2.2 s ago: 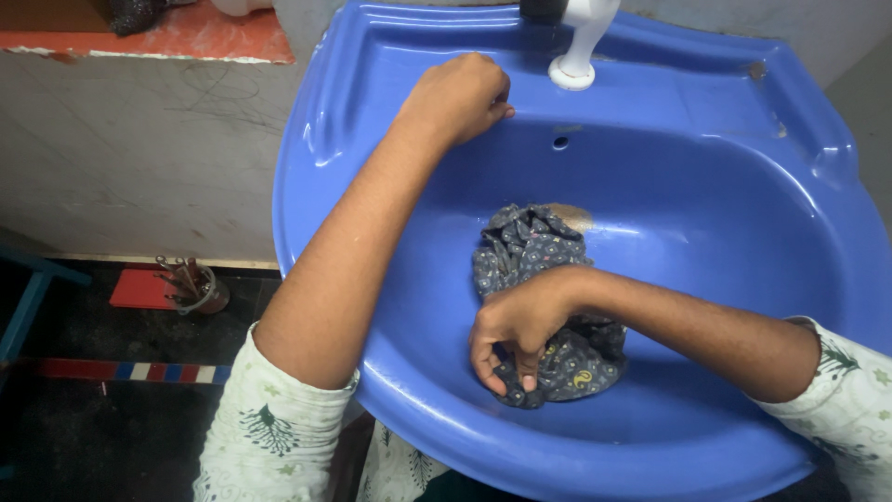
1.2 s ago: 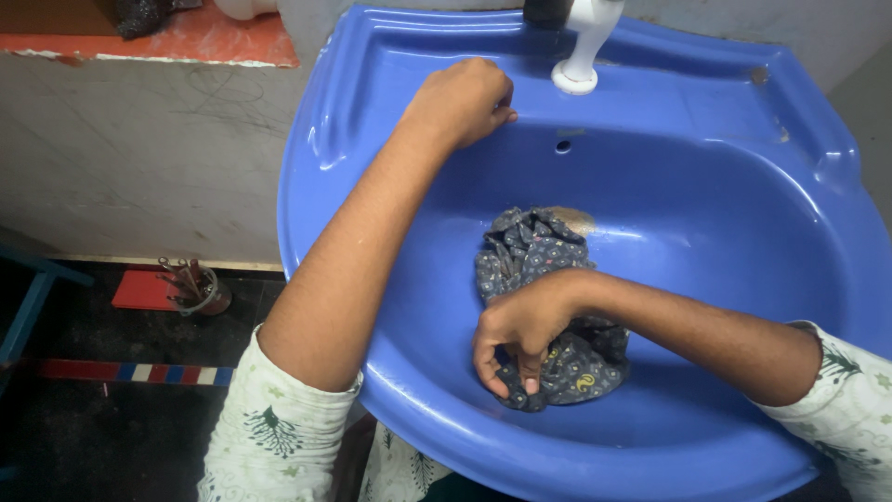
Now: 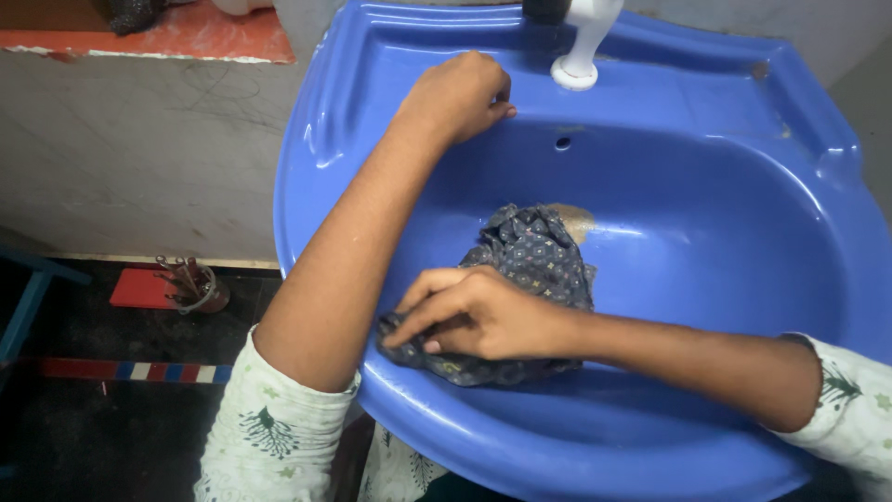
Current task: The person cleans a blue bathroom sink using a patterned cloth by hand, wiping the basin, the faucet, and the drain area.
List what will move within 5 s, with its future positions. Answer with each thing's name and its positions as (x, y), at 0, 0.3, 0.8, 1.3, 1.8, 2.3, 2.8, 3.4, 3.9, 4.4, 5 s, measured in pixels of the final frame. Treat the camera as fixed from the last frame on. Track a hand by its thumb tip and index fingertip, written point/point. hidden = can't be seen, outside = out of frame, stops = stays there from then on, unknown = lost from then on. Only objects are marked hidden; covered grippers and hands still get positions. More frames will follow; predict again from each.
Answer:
dark patterned cloth: (523, 283) (520, 279) (521, 241) (507, 254) (528, 266) (527, 265) (546, 273) (604, 237) hidden hidden (689, 340)
left hand: (509, 113)/(497, 101) (507, 114)/(498, 101) (506, 113)/(497, 98) (504, 111)/(496, 99) (506, 113)/(496, 100) (506, 114)/(495, 99) (519, 110)/(517, 108) (589, 239)/(559, 227) outside (647, 236)/(619, 216) (498, 155)/(481, 136)
right hand: (434, 356)/(395, 344) (515, 384)/(500, 400) (561, 271)/(547, 270) (491, 338)/(446, 328) (559, 356)/(550, 356) (560, 354)/(551, 356) (613, 314)/(591, 331) (682, 97)/(672, 33) unknown

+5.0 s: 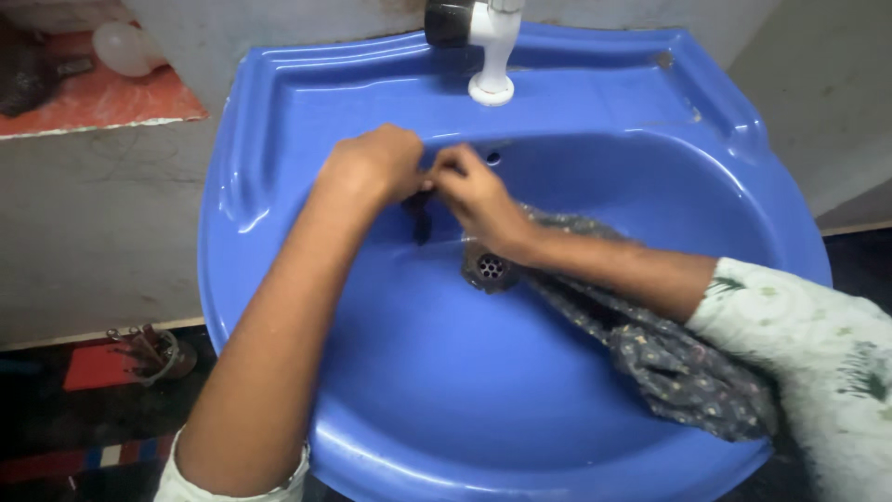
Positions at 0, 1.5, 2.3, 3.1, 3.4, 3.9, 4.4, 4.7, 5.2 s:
dark patterned cloth: (634, 332) (638, 327) (640, 324) (630, 325) (633, 321) (607, 290) (614, 275) (627, 285) (655, 309)
left hand: (423, 182)/(404, 165) (423, 195)/(396, 191) (428, 199)/(398, 195) (425, 204)/(393, 205) (426, 203)/(399, 204) (470, 184)/(465, 161) (473, 100)/(461, 73) (510, 133)/(519, 114) (643, 141)/(667, 109)
right hand: (434, 190)/(428, 164) (482, 198)/(477, 192) (564, 191)/(561, 185) (526, 183)/(524, 184) (561, 191)/(561, 182) (496, 119)/(483, 116) unknown

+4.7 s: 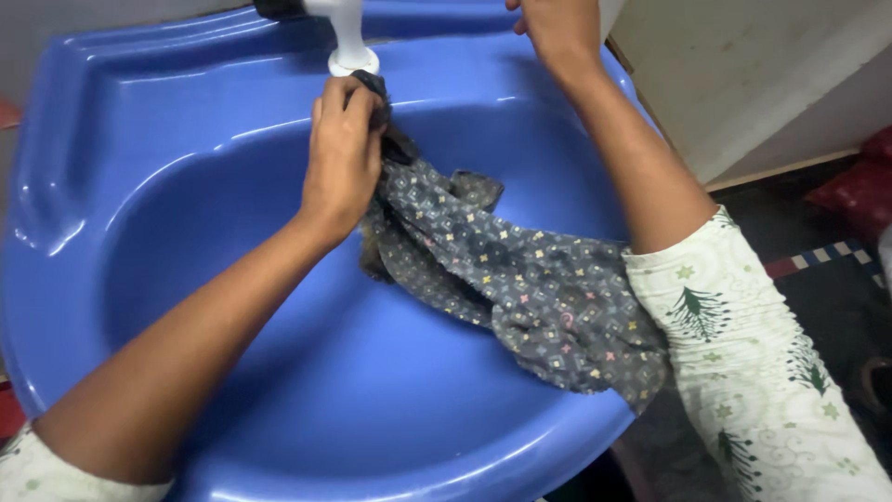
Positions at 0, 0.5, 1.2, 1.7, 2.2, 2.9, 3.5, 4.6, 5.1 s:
dark patterned cloth: (516, 272) (548, 292) (553, 291) (552, 306) (540, 298) (511, 281) (537, 299) (526, 293) (525, 291)
left hand: (376, 128)/(378, 107) (518, 123)/(532, 88) (556, 226)/(588, 210) (536, 249)/(577, 260) (528, 195)/(549, 154) (405, 192)/(407, 182) (386, 246)/(385, 246) (412, 261)/(414, 253) (412, 263)/(415, 254)
right hand: outside/(515, 7) (521, 0)/outside (520, 7)/outside (526, 5)/outside (528, 5)/outside (521, 21)/(515, 17) (492, 46)/(484, 40) (393, 170)/(388, 164) (391, 172)/(385, 167)

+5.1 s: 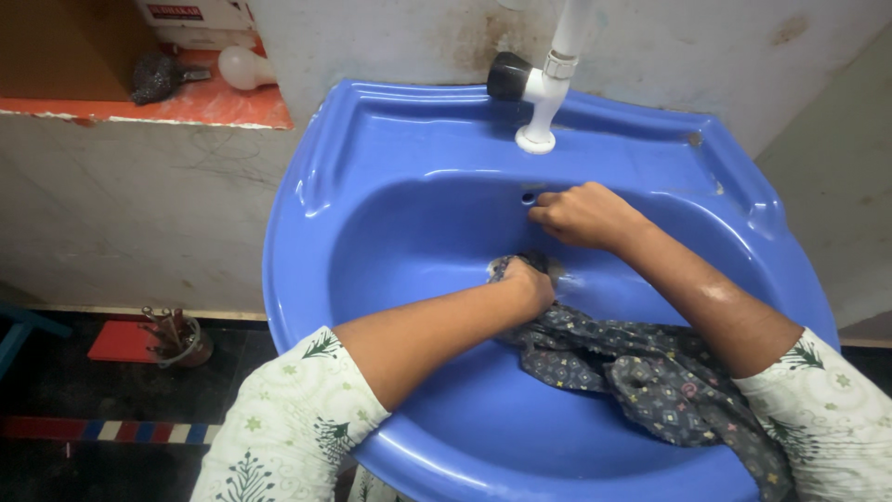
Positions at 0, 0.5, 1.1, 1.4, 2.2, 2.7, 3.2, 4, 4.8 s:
dark patterned cloth: (634, 365) (636, 369) (692, 340) (680, 366) (653, 379) (675, 336) (671, 366) (663, 380) (661, 312)
left hand: (530, 308)/(531, 301) (532, 306)/(535, 295) (612, 202)/(629, 183) (574, 262)/(610, 242) (555, 294)/(575, 286) (581, 196)/(593, 176) (587, 261)/(644, 241) (577, 300)/(601, 291) (544, 162)/(541, 144)
right hand: (550, 225)/(545, 220) (550, 226)/(545, 221) (716, 97)/(709, 90) (697, 123)/(696, 116) (688, 129)/(683, 124) (692, 118)/(688, 112) (703, 101)/(701, 95) (707, 104)/(703, 97) (581, 156)/(597, 125)

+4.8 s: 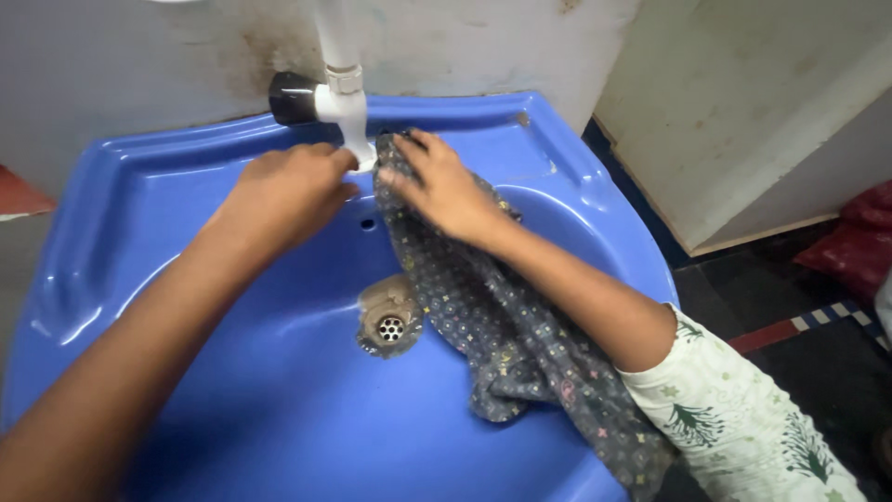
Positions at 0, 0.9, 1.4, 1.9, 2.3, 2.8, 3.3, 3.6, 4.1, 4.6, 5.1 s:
dark patterned cloth: (516, 314) (536, 301) (533, 319) (519, 320) (541, 324) (529, 326) stops
left hand: (349, 196)/(341, 176) (324, 196)/(314, 187) (328, 208)/(312, 188) (328, 209)/(313, 187) (329, 214)/(312, 186) (330, 214)/(312, 185) (334, 188)/(310, 176) (233, 104)/(219, 98) (291, 151)/(302, 71) (300, 137)/(285, 95) (298, 129)/(290, 92)
right hand: (391, 177)/(401, 139) (432, 143)/(420, 106) (450, 165)/(423, 161) (415, 199)/(378, 172) (462, 163)/(448, 156) (459, 189)/(425, 196) (426, 182)/(385, 170) (426, 187)/(382, 170) (423, 188)/(383, 174) (427, 187)/(388, 171) (427, 187)/(388, 169)

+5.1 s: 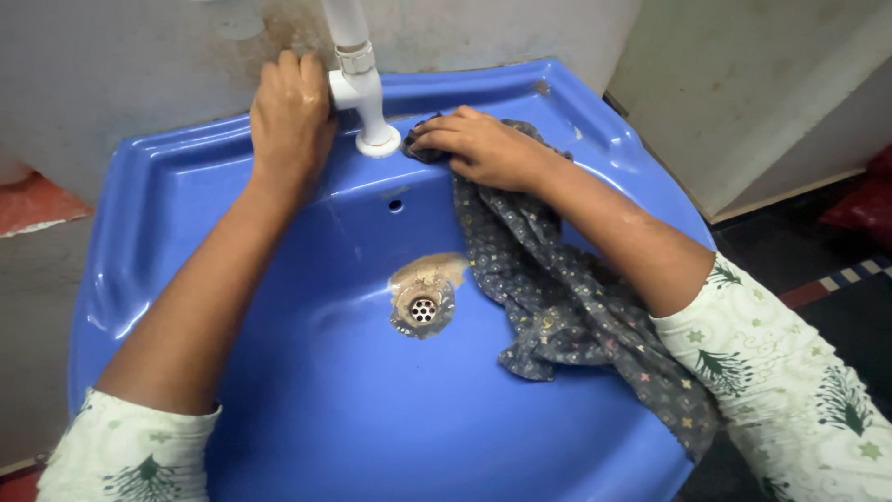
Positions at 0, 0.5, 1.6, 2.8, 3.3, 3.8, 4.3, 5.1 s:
dark patterned cloth: (564, 289) (568, 289) (580, 294) (570, 248) (553, 292) (537, 276) (579, 253) (562, 292)
left hand: (324, 117)/(314, 79) (328, 131)/(313, 69) (327, 119)/(311, 61) (315, 148)/(312, 73) (319, 153)/(312, 76) (318, 152)/(316, 76) (333, 153)/(321, 72) (333, 156)/(319, 71)
right hand: (452, 161)/(413, 146) (453, 162)/(413, 149) (462, 146)/(433, 123) (539, 112)/(536, 96) (442, 179)/(407, 142) (444, 176)/(395, 151) (547, 100)/(549, 95) (471, 159)/(459, 142)

